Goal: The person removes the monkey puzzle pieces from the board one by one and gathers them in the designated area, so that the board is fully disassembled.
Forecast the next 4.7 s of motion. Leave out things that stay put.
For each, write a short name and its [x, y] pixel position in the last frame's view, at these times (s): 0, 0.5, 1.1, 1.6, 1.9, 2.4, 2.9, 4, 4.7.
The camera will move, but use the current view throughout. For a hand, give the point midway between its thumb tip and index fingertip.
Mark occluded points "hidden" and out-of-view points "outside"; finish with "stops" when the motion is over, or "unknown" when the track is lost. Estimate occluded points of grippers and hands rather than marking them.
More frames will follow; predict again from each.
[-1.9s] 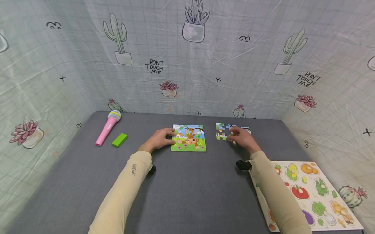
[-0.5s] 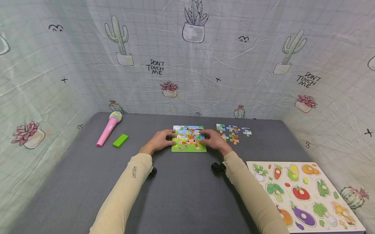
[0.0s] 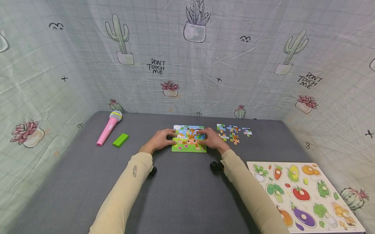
blue and green jigsaw edge piece: [200, 138] [200, 138] [200, 137] [200, 136] [201, 136] [205, 135] [212, 134] [249, 138] [247, 140]
right hand: [196, 138] [196, 140] [195, 139] [196, 139] [197, 138] [200, 137] [209, 136] [246, 139] [248, 140]

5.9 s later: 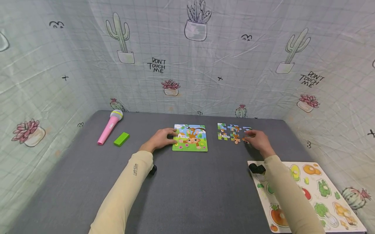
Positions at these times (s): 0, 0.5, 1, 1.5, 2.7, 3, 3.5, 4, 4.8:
right hand: [244, 137] [206, 136] [184, 141] [180, 144] [178, 146] [177, 145] [177, 145] stops

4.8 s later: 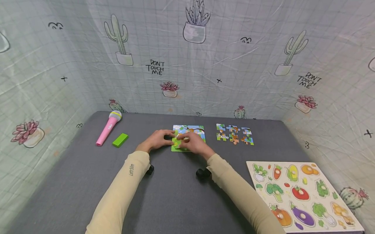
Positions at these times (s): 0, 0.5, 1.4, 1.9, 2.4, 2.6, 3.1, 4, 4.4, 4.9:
green flowered jigsaw corner piece: [178, 144] [193, 145] [220, 147] [220, 146] [220, 147] [221, 147] [221, 147] [218, 146] [219, 147] [221, 148]
right hand: [177, 143] [190, 143] [221, 144] [222, 146] [222, 146] [222, 146] [222, 147] [216, 144] [219, 146] [206, 139]

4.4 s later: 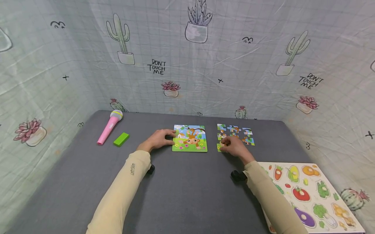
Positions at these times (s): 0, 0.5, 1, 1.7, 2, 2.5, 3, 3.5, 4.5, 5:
green jigsaw edge piece with pink flower: [190, 148] [190, 148] [190, 148] [188, 148] [187, 146] [187, 146] [192, 143] [210, 141] [234, 149] [234, 149]
right hand: [220, 146] [208, 139] [188, 144] [188, 147] [188, 146] [187, 144] [192, 140] [209, 140] [236, 147] [236, 148]

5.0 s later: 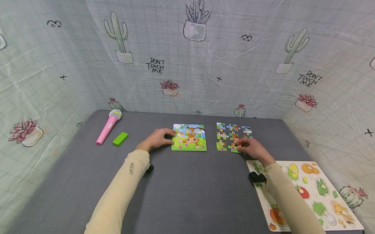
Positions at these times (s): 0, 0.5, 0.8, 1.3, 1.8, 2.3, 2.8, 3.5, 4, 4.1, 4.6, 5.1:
green jigsaw corner piece: [201, 147] [201, 147] [201, 147] [201, 147] [201, 146] [201, 145] [201, 145] [200, 145] [200, 145] [200, 145] [221, 145] [246, 147]
right hand: [235, 147] [234, 149] [234, 149] [219, 142] [199, 144] [197, 146] [197, 147] [196, 148] [196, 146] [197, 146] [217, 145] [243, 146]

